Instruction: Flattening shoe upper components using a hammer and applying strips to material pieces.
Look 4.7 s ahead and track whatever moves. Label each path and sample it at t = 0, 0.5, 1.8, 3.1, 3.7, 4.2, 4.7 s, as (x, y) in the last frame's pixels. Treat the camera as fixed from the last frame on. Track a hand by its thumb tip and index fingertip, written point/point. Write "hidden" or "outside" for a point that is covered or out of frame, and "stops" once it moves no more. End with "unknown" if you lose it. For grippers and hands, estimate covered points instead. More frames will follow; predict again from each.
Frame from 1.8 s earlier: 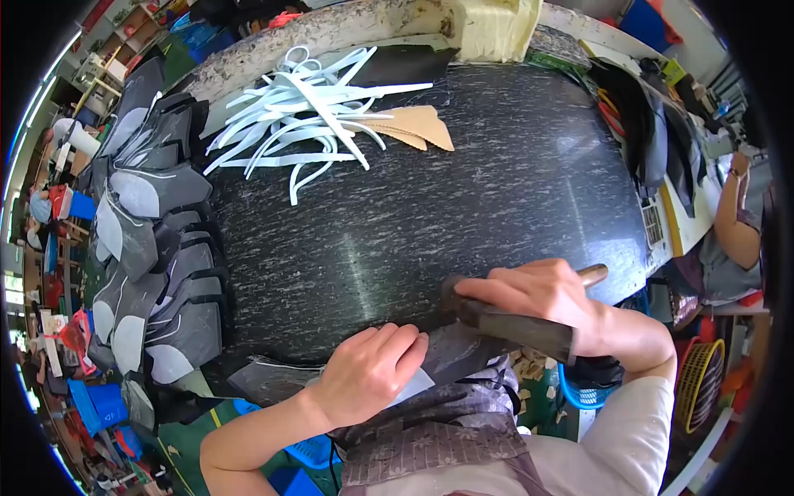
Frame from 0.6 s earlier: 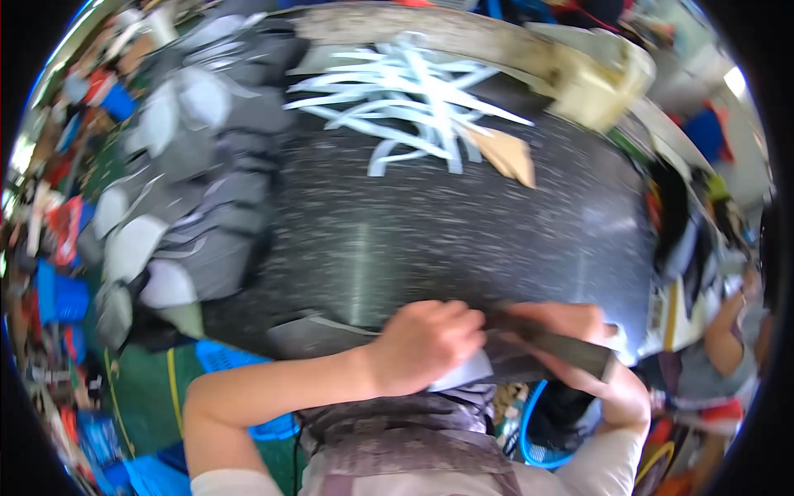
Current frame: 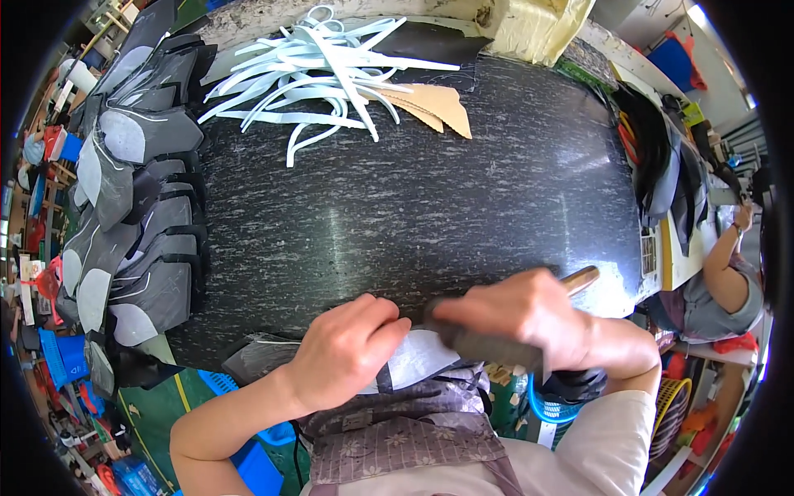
hammer with wooden handle: (502, 330) (526, 307) (435, 350) (377, 347) (356, 346) (469, 346) (626, 166)
black shoe upper with pale patches: (385, 366) (416, 347) (415, 359) (417, 367) (418, 362) (440, 345) (597, 133)
left hand: (395, 340)/(399, 329) (400, 337)/(405, 316) (345, 351)/(342, 331) (293, 347)/(286, 329) (291, 364)/(289, 332) (293, 347)/(291, 330) (127, 287)/(117, 257)
right hand: (467, 331)/(453, 302) (484, 309)/(476, 263) (403, 340)/(404, 334) (339, 349)/(326, 328) (321, 341)/(317, 323) (466, 355)/(465, 321) (602, 153)/(622, 131)

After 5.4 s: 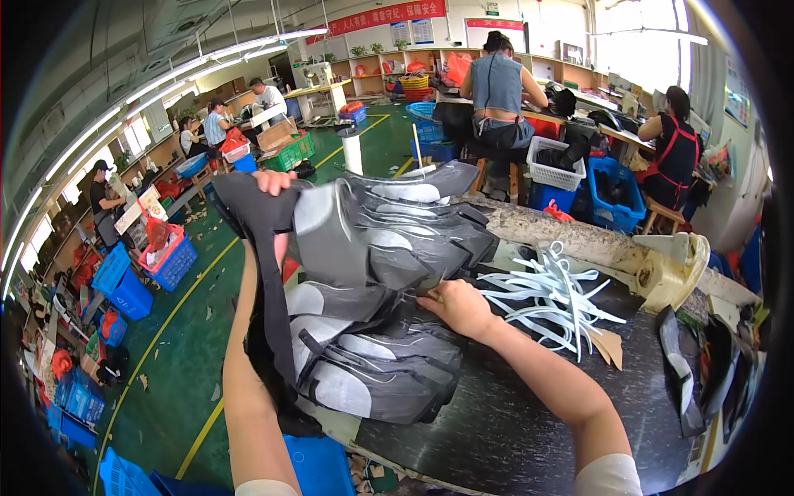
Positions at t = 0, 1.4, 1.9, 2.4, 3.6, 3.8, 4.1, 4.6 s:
hammer with wooden handle: (432, 295) (417, 260) (390, 278) (367, 292) (598, 495) (597, 495) (599, 482) (603, 479)
black shoe upper with pale patches: (333, 233) (350, 257) (273, 265) (197, 348) (485, 491) (488, 492) (492, 488) (482, 486)
black shoe upper with pale patches: (267, 279) (330, 360) stops
left hand: (259, 180)/(264, 193) (330, 255)/(334, 246) (120, 216)/(135, 227) (146, 302)/(170, 325) (543, 474)/(553, 462) (537, 478)/(549, 468) (531, 481)/(549, 470) (524, 491)/(541, 477)
right hand: (418, 302)/(432, 298) (384, 298)/(390, 248) (411, 319)/(410, 283) (309, 309)/(312, 274) (577, 495)/(575, 475) (578, 495)/(578, 473) (579, 483)/(582, 459) (578, 481)/(578, 457)

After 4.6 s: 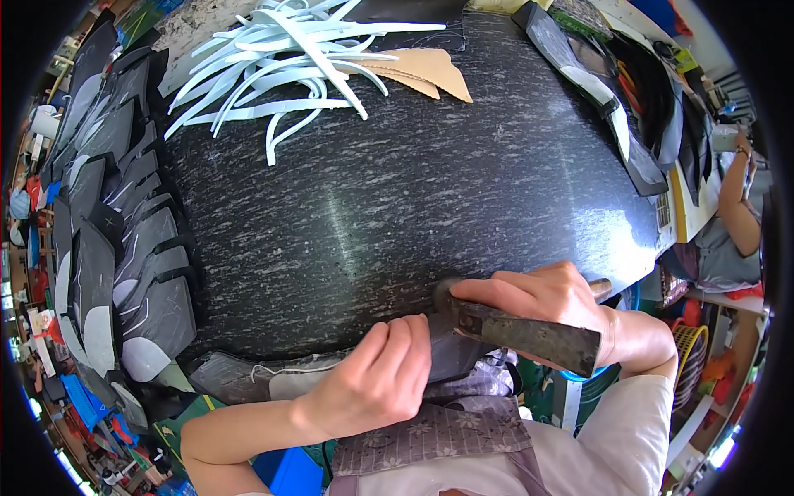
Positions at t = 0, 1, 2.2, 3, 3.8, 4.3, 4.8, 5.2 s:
hammer with wooden handle: (527, 325) (537, 292) (499, 328) (440, 356) (388, 384) (394, 380) (392, 381) (389, 376)
black shoe upper with pale patches: (341, 378) (395, 360) (392, 364) (393, 372) (368, 384) (358, 389) (380, 381) (371, 393)
left hand: (409, 358)/(421, 330) (422, 314)/(428, 297) (380, 347)/(380, 325) (356, 362)/(350, 343) (319, 375)/(319, 362) (294, 405)/(282, 397) (308, 387)/(298, 375) (319, 397)/(311, 388)
right hand: (479, 336)/(458, 293) (491, 307)/(472, 258) (462, 327)/(433, 301) (396, 353)/(389, 337) (360, 370)/(355, 362) (368, 370)/(368, 364) (368, 367)/(364, 362) (366, 380)/(342, 356)

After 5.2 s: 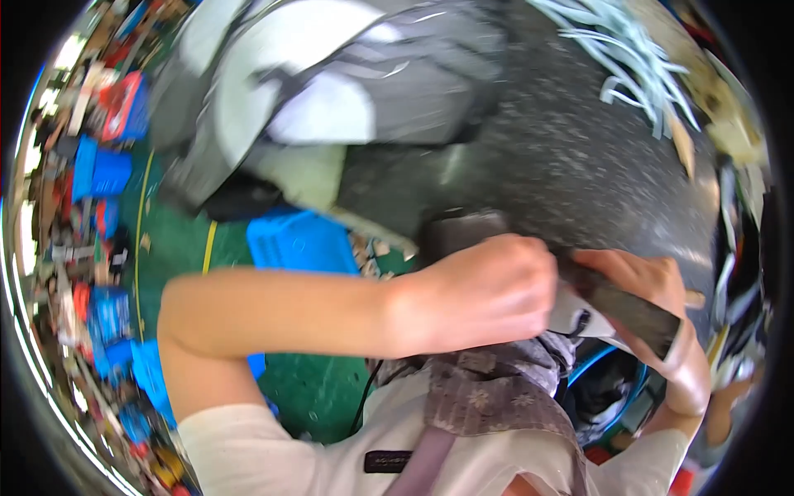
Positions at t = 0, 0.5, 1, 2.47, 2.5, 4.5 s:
hammer with wooden handle: (620, 304) (627, 299) (620, 314) (591, 278) (594, 277) hidden
black shoe upper with pale patches: (577, 316) (576, 316) (578, 316) (573, 315) (574, 315) (746, 234)
black shoe upper with pale patches: (267, 68) (267, 68) (267, 68) (267, 68) (267, 68) (204, 43)
left hand: (486, 299)/(490, 284) (508, 230)/(503, 224) (505, 271)/(525, 258) (457, 249)/(482, 221) (458, 251)/(482, 225) outside
right hand: (583, 302)/(583, 269) (585, 291)/(589, 263) (594, 303)/(585, 265) (552, 267)/(550, 238) (555, 262)/(553, 232) (742, 241)/(749, 239)

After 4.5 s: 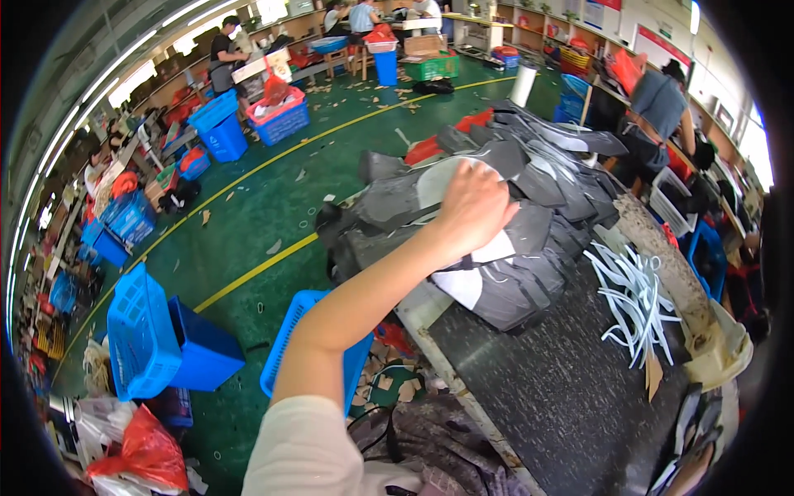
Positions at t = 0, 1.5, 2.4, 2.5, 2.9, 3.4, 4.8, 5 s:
hammer with wooden handle: hidden (539, 248) outside (587, 494) (588, 485) (582, 480) (582, 480) (594, 476)
black shoe upper with pale patches: (697, 440) (673, 454) stops
black shoe upper with pale patches: (434, 192) (407, 414) (483, 439) (479, 440) (480, 440) (476, 436) (502, 448) (495, 451)
left hand: (514, 203)/(512, 187) (452, 416)/(474, 389) (553, 449)/(564, 444) (545, 451)/(561, 450) (541, 448)/(558, 441) (538, 441)/(552, 434) (546, 443)/(562, 435) (531, 441)/(549, 437)
right hand: (694, 449)/(702, 447) (524, 236)/(534, 210) (565, 490)/(578, 466) (573, 487)/(584, 462) (575, 471)/(587, 451) (571, 466)/(581, 455) (575, 465)/(581, 455) (583, 460)/(591, 443)

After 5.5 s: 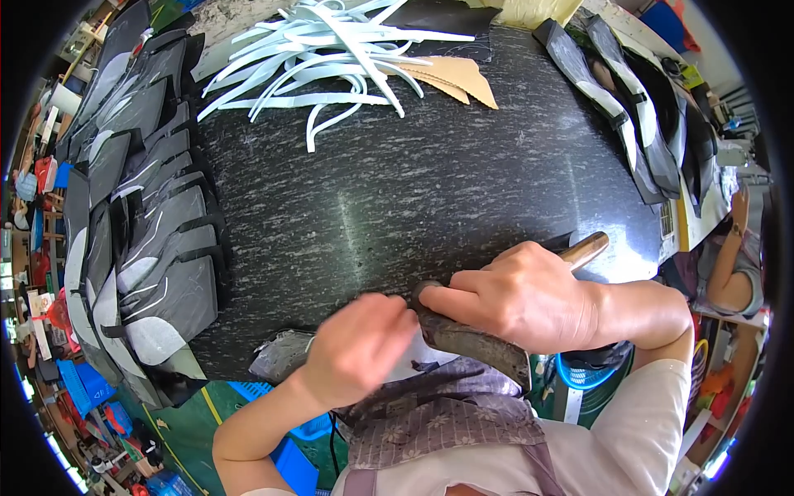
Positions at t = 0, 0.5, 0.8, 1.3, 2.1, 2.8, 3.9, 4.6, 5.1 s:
hammer with wooden handle: (490, 325) (465, 338) (453, 347) (424, 354) (452, 339) (454, 332) (422, 352) (412, 329) (660, 140)
black shoe upper with pale patches: (416, 353) (413, 361) (414, 363) (412, 369) (447, 362) (457, 357) (441, 364) (449, 360) (643, 143)
left hand: (401, 339)/(409, 314) (376, 344)/(377, 324) (371, 353)/(370, 333) (342, 352)/(337, 338) (332, 307)/(329, 296) (352, 346)/(356, 328) (332, 346)/(326, 326) (326, 360)/(326, 340) (288, 327)/(282, 322)
right hand: (462, 313)/(462, 304) (435, 323)/(435, 317) (423, 335)/(424, 326) (394, 340)/(389, 333) (424, 328)/(421, 322) (423, 327)/(402, 309) (391, 343)/(380, 329) (382, 324)/(385, 312) (662, 134)/(677, 118)

